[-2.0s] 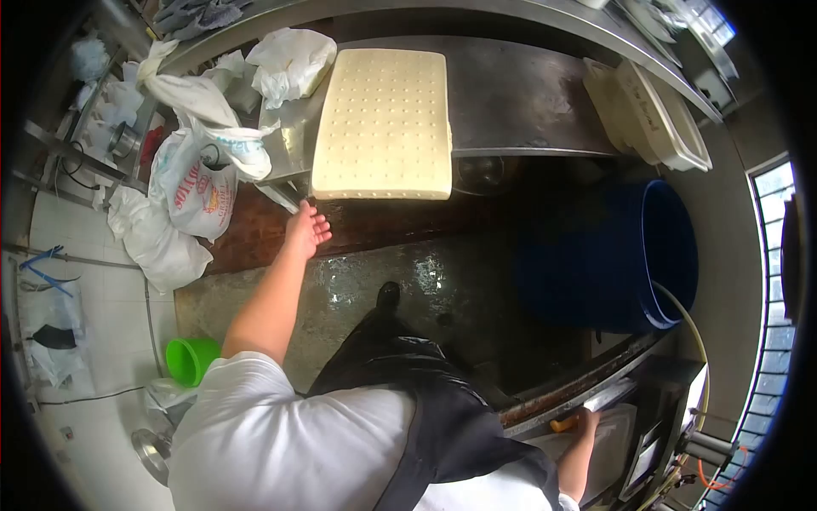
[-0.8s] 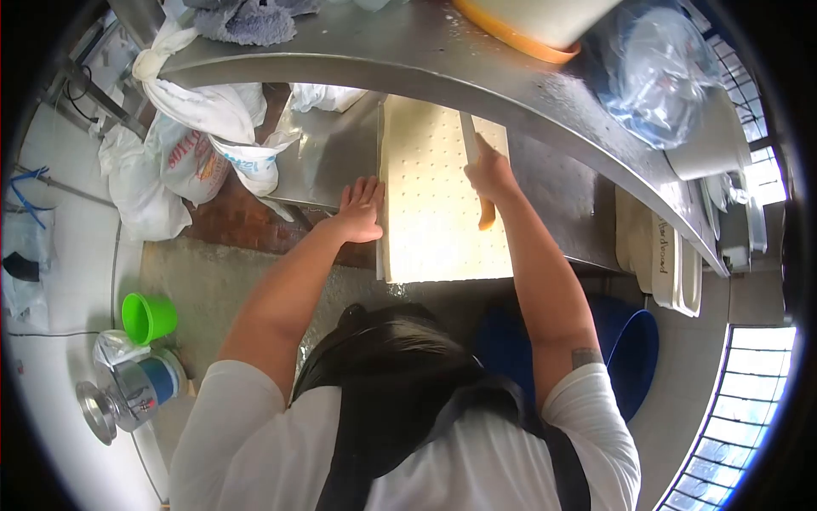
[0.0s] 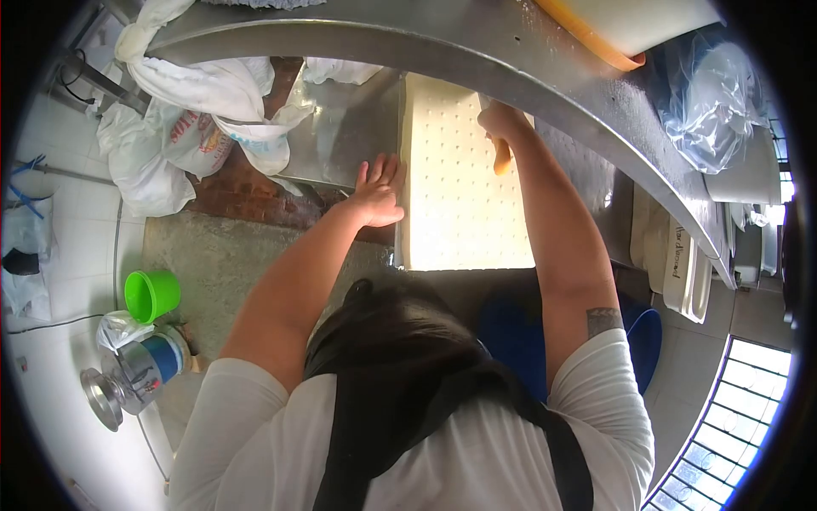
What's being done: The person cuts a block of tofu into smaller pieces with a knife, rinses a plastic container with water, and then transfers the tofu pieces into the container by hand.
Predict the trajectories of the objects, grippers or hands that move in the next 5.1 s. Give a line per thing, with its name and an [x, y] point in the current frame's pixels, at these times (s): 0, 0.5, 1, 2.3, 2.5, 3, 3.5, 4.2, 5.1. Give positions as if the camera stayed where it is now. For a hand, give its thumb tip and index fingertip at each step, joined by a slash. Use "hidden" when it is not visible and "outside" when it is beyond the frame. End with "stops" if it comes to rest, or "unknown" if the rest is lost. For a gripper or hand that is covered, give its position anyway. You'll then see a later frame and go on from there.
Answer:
long knife with an orange handle: [494, 128] [492, 171] [487, 318] [524, 165] [525, 215] [510, 360] [479, 160] [456, 164] [494, 380]
right hand: [490, 112]/[485, 88] [496, 176]/[491, 141] [484, 358]/[497, 319] [527, 173]/[524, 141] [528, 231]/[528, 196] [505, 406]/[520, 374] [479, 181]/[489, 143] [460, 168]/[455, 135] [475, 427]/[493, 400]

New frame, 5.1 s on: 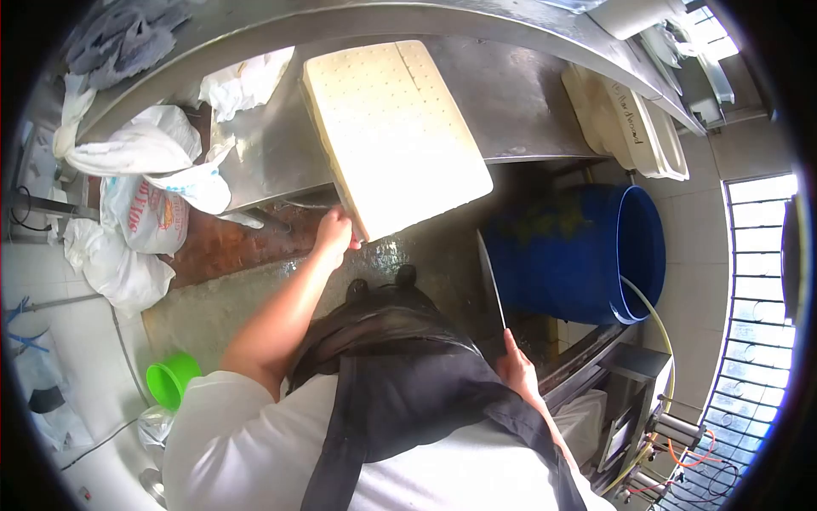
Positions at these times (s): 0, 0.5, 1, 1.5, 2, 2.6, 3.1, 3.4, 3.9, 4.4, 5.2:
large tofu slab on a board: [396, 133] [434, 144] [460, 125] stops
long knife with an orange handle: [499, 310] [561, 247] [515, 154] [482, 103] [510, 229] [477, 137] [451, 112] [467, 207] [469, 209] [416, 103] [490, 277]
left hand: [349, 214]/[356, 212] [476, 228]/[473, 231] [450, 194]/[443, 201] [422, 203]/[411, 192] [399, 211]/[390, 189] [396, 194]/[364, 143] [394, 192]/[371, 142] stops
right hand: [503, 364]/[507, 330] [553, 282]/[571, 251] [521, 170]/[524, 138] [485, 106]/[478, 84] [516, 255]/[517, 218] [482, 155]/[484, 122] [454, 120]/[450, 102] [472, 230]/[473, 192] [475, 246]/[483, 202] [417, 104]/[412, 80] [497, 331]/[502, 289]

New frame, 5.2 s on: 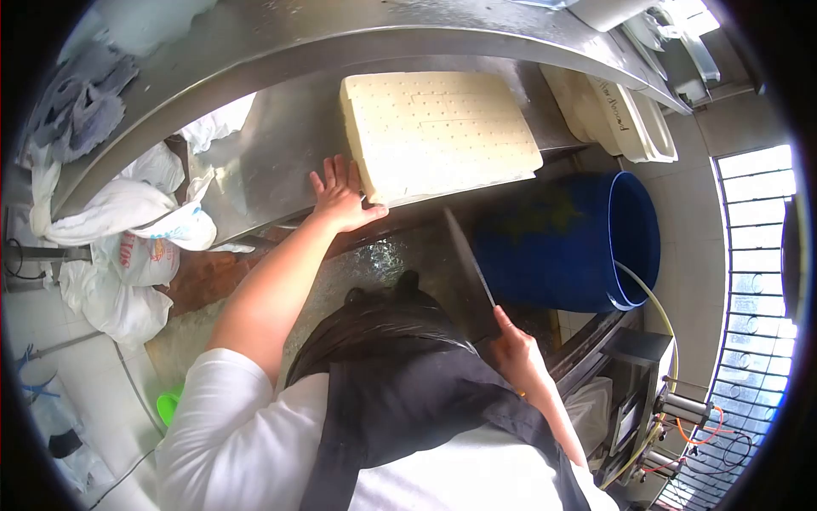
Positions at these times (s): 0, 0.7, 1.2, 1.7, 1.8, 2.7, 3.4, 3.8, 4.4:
large tofu slab on a board: [438, 132] [438, 132] [438, 132] [438, 132] [438, 132] [438, 132] [441, 134] [430, 147] [358, 158]
long knife with an orange handle: [484, 287] [493, 108] [521, 188] [552, 195] [542, 160] [555, 207] hidden hidden hidden
left hand: [383, 208]/[351, 157] [392, 206]/[355, 153] [393, 207]/[359, 152] [393, 205]/[363, 153] [393, 206]/[361, 153] [395, 206]/[362, 154] [382, 199]/[382, 201] [355, 217]/[354, 218] [275, 253]/[277, 247]
right hand: [496, 340]/[497, 299] [497, 108]/[487, 83] [530, 205]/[522, 173] [565, 226]/[563, 190] [549, 180]/[546, 149] [567, 224]/[558, 193] [532, 414]/[548, 412] [546, 354]/[562, 353] [483, 185]/[479, 183]

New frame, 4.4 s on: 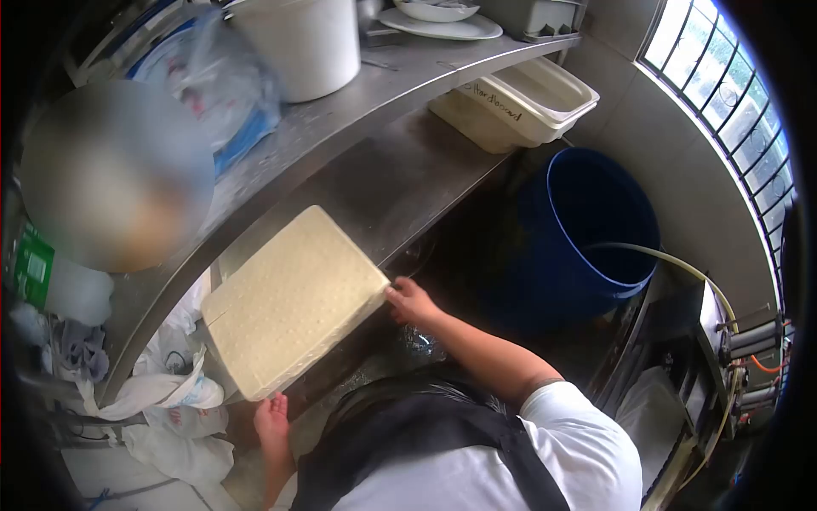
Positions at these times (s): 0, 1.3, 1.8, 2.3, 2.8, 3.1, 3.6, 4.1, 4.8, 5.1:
large tofu slab on a board: [294, 301] [288, 275] stops
plain white plastic container: [536, 92] [550, 85] [474, 139] [419, 170] [424, 173] [434, 164] hidden hidden [406, 195] [406, 204]
white plastic water scoop: hidden hidden hidden [572, 287] [572, 287] [572, 287] [565, 294] [555, 277] [558, 238] [602, 196]
left hand: [268, 394]/[270, 389] [551, 113]/[543, 107] [461, 208]/[466, 199] [433, 238]/[416, 225] [445, 223]/[433, 214] [474, 210]/[455, 189] [468, 217]/[446, 204] [459, 226]/[442, 218] [474, 223]/[458, 222] [462, 231]/[444, 240]
right hand: [392, 278]/[400, 272] [560, 122]/[567, 124] [575, 125]/[576, 123] [593, 133]/[590, 137] [596, 245]/[600, 250] [566, 271]/[569, 263] [543, 285]/[547, 282] [537, 286]/[541, 284] [562, 237]/[559, 236] [615, 184]/[616, 184]

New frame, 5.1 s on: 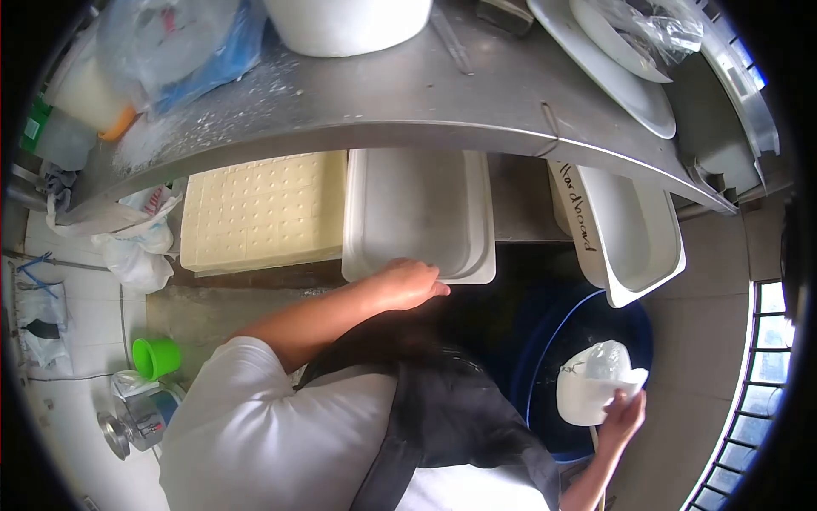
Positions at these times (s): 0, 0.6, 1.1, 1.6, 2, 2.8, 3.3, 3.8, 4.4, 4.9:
plain white plastic container: [419, 215] [427, 200] [426, 202] [426, 183] [463, 216] [423, 255] [428, 267] [457, 242] [454, 216] [410, 205]
white plastic water scoop: [597, 383] [499, 345] [511, 331] [608, 446] [565, 392] hidden hidden hidden hidden hidden
left hand: [444, 289]/[424, 279] [402, 292]/[417, 270] [414, 296]/[407, 277] [383, 246]/[387, 238] [462, 326]/[462, 304] [445, 222]/[454, 199] [461, 225]/[462, 209] [391, 235]/[390, 225] [385, 274]/[387, 235] [314, 284]/[306, 263]
right hand: [619, 387]/[621, 385] [490, 340]/[520, 302] [524, 315]/[553, 296] [655, 444]/[657, 443] [609, 394]/[621, 397] [463, 334]/[470, 320] [466, 339]/[473, 330] [476, 309]/[518, 298] [430, 257]/[476, 266] [375, 266]/[385, 256]

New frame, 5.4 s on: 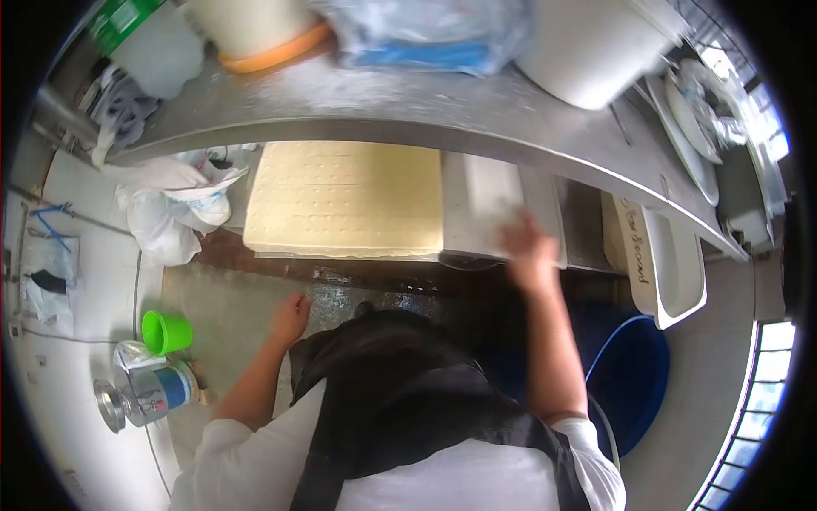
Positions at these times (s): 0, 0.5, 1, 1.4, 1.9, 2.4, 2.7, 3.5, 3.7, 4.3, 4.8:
plain white plastic container: [500, 208] [541, 227] [496, 223] stops
small tofu cube: hidden hidden [272, 235] [262, 233] [247, 238] [428, 205] [474, 214] [462, 238] stops
small tofu cube: hidden hidden [274, 227] [274, 227] [274, 227] [274, 227] [282, 230] [271, 239] [299, 216] [477, 186] [457, 206]
left hand: [309, 295]/[304, 296] [233, 223]/[235, 229] [257, 208]/[251, 216] [264, 208]/[263, 218] [236, 221]/[246, 218] [325, 190]/[328, 178] [277, 214]/[260, 217] [268, 227]/[275, 224] [288, 207]/[298, 197] [293, 236]/[296, 248] [320, 253]/[329, 252]
right hand: [506, 236]/[514, 213] [552, 231]/[565, 212] [429, 260]/[443, 225] [430, 260]/[444, 225] [430, 237]/[442, 212] [433, 188]/[431, 179] [482, 196]/[482, 195] [460, 207]/[475, 192] [380, 209]/[390, 186] [479, 178]/[481, 175] [459, 207]/[466, 201]

